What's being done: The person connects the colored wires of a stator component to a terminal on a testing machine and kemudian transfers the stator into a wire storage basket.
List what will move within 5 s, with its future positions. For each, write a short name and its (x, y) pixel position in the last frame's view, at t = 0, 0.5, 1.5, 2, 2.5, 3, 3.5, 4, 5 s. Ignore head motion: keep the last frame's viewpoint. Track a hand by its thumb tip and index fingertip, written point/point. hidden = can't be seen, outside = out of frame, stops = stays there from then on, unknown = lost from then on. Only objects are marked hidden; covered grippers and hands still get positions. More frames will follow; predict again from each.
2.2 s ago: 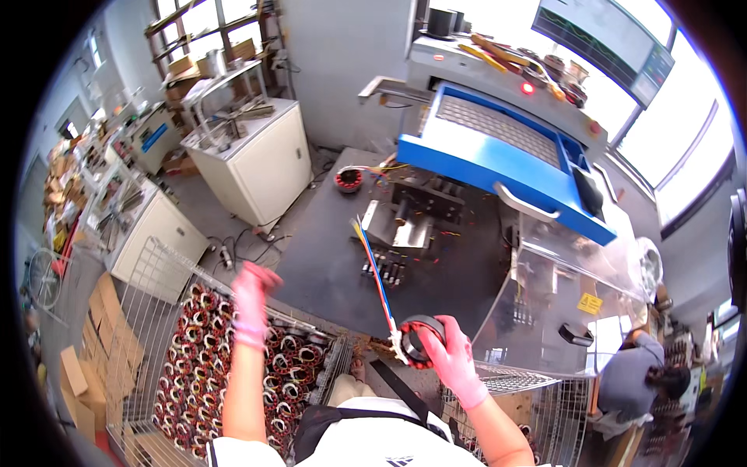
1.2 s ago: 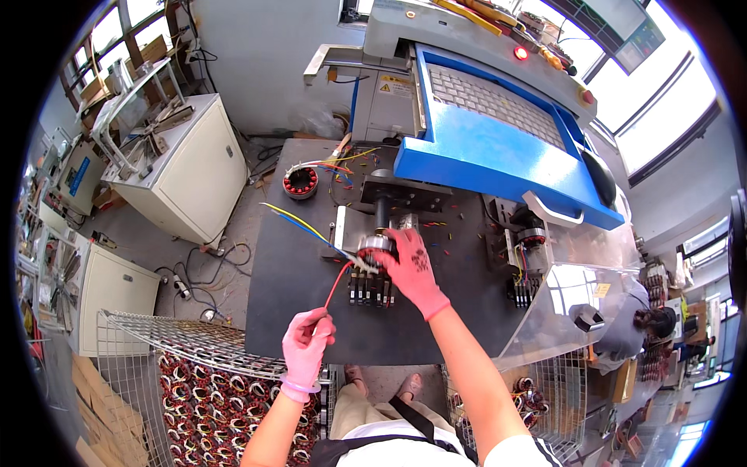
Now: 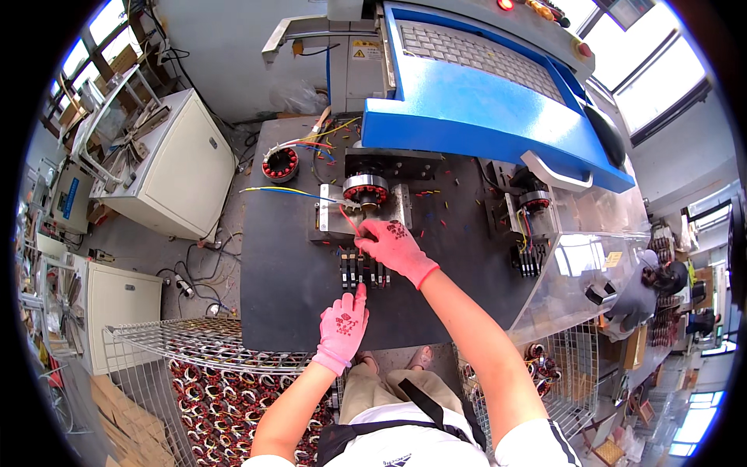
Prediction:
clear sliding safety cover: (584, 266) (584, 266) (584, 266) (584, 266) (584, 266) (584, 266) (573, 254) (472, 259) (375, 269)
left hand: (365, 313)/(361, 285) (269, 213)/(272, 204) (358, 310)/(353, 287) (255, 197)/(290, 184) (354, 312)/(344, 284) (344, 305)/(329, 282) (322, 294)/(309, 280) (392, 380)/(378, 376) (525, 297)/(517, 272)
right hand: (358, 242)/(363, 239) (354, 242)/(356, 243) (352, 247)/(360, 241) (342, 223)/(335, 245) (351, 245)/(354, 241) (343, 252)/(349, 244) (635, 278)/(641, 266) (552, 320)/(542, 318) (510, 256)/(513, 229)

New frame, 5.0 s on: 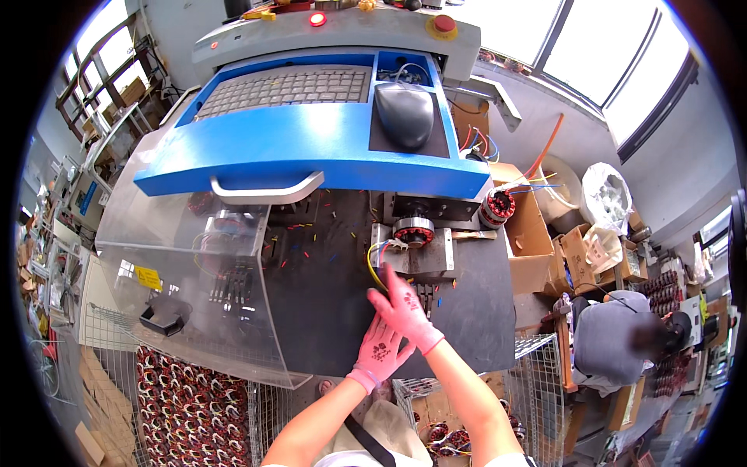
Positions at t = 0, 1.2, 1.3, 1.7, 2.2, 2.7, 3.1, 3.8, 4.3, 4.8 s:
red stator with colored wires: (412, 230) outside outside outside outside (170, 448) (174, 453) (177, 452) (173, 455) hidden
left hand: (413, 345)/(403, 314) outside/(309, 458) outside outside outside outside outside outside outside outside
right hand: (370, 293)/(385, 264) (295, 440)/(282, 431) outside/(263, 466) outside outside (183, 450)/(181, 450) (189, 457)/(187, 451) (189, 456)/(186, 449) (187, 460)/(181, 452) (282, 453)/(284, 448)

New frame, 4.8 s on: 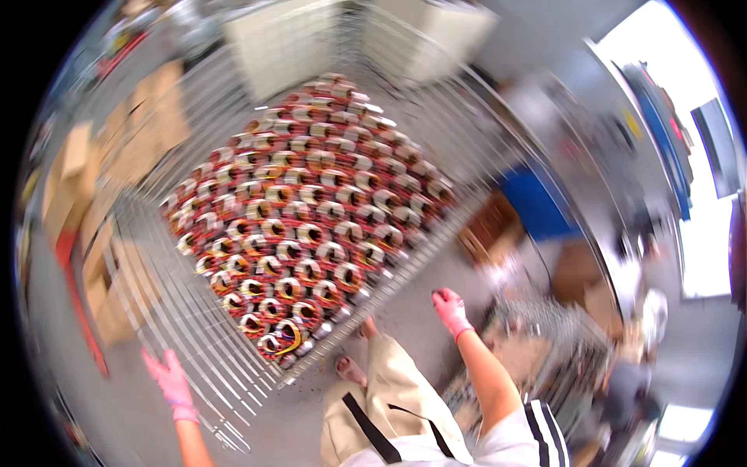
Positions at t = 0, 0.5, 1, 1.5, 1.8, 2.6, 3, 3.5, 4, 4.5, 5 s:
red stator with colored wires: hidden (517, 331) (517, 331) (494, 339) (542, 369) (616, 335) (638, 312) (647, 265) (638, 226) stops
left hand: (166, 352)/(142, 349) (499, 343)/(506, 315) (562, 317)/(574, 299) (560, 315)/(575, 299) (559, 322)/(568, 300) (557, 159)/(569, 175) (606, 261)/(598, 249) (634, 245)/(628, 245) (626, 237)/(623, 243) (625, 254)/(620, 253) (606, 269)/(612, 255)
right hand: (432, 296)/(432, 293) (513, 419)/(509, 419) (510, 336)/(510, 333) (491, 339)/(492, 339) (540, 366)/(532, 364) (621, 329)/(614, 324) (643, 307)/(639, 304) (643, 264)/(646, 260) (635, 226)/(640, 221) (630, 237)/(626, 241) (628, 242)/(627, 241)

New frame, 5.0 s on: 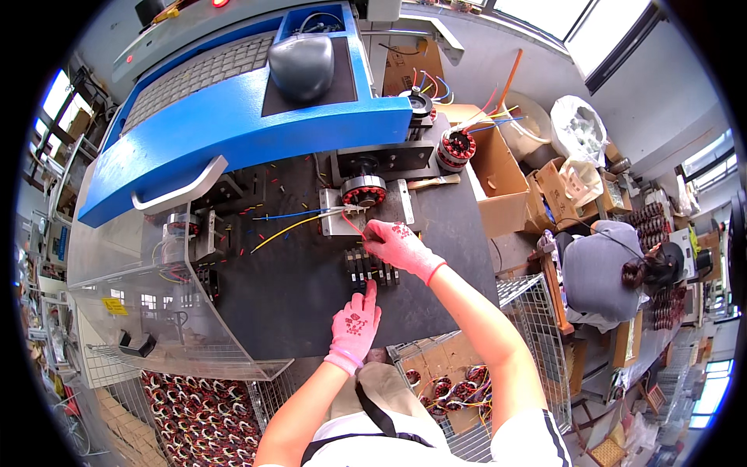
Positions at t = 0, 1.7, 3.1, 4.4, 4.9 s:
clear sliding safety cover: (155, 298) (155, 298) (155, 298) (376, 246) (405, 268)
left hand: (378, 309)/(371, 282) (372, 313)/(363, 288) (367, 314)/(356, 286) (230, 352)/(224, 341) (214, 324)/(201, 304)
right hand: (367, 247)/(370, 240) (359, 251)/(364, 243) (352, 252)/(359, 244) (518, 298)/(507, 300) (241, 363)/(234, 333)

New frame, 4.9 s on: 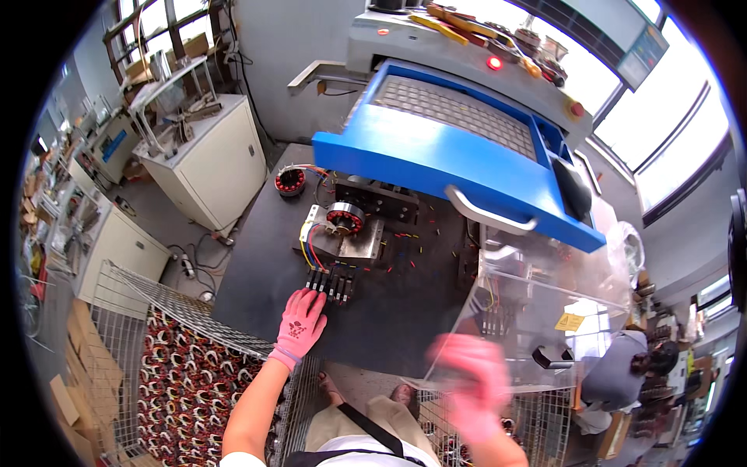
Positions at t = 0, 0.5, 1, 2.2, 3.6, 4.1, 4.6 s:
red stator with colored wires: (344, 217) (342, 213) (293, 366) outside (175, 415) (170, 419) hidden
left hand: (325, 318)/(326, 295) (331, 316)/(333, 295) (261, 353)/(306, 330) outside outside outside outside
right hand: (467, 362)/(476, 336) (356, 222)/(358, 211) (317, 339)/(319, 317) outside (187, 419)/(182, 415) (196, 430)/(192, 426) (436, 458)/(439, 454)

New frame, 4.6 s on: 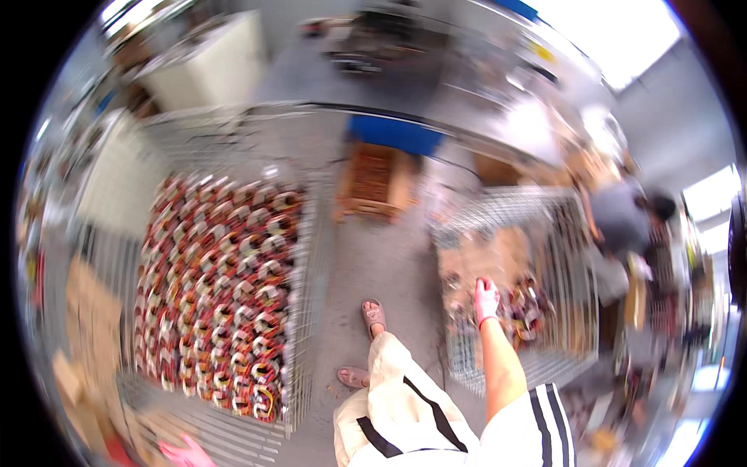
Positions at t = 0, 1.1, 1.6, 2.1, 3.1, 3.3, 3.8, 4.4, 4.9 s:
red stator with colored wires: hidden (482, 237) (488, 275) (526, 256) (506, 184) (508, 152) (459, 95) (403, 63) (384, 43)
left hand: (182, 434)/(161, 439) (482, 208)/(479, 185) (486, 211)/(480, 187) (503, 236)/(502, 240) (292, 151)/(298, 159) (389, 132)/(380, 127) (386, 40)/(388, 53) (200, 85)/(197, 91) (342, 23)/(343, 31)
right hand: (477, 282)/(478, 282) (478, 236)/(478, 232) (494, 274)/(488, 279) (527, 264)/(519, 253) (514, 169)/(512, 165) (513, 136)/(510, 132) (460, 87)/(456, 95) (403, 52)/(407, 59) (386, 39)/(395, 42)

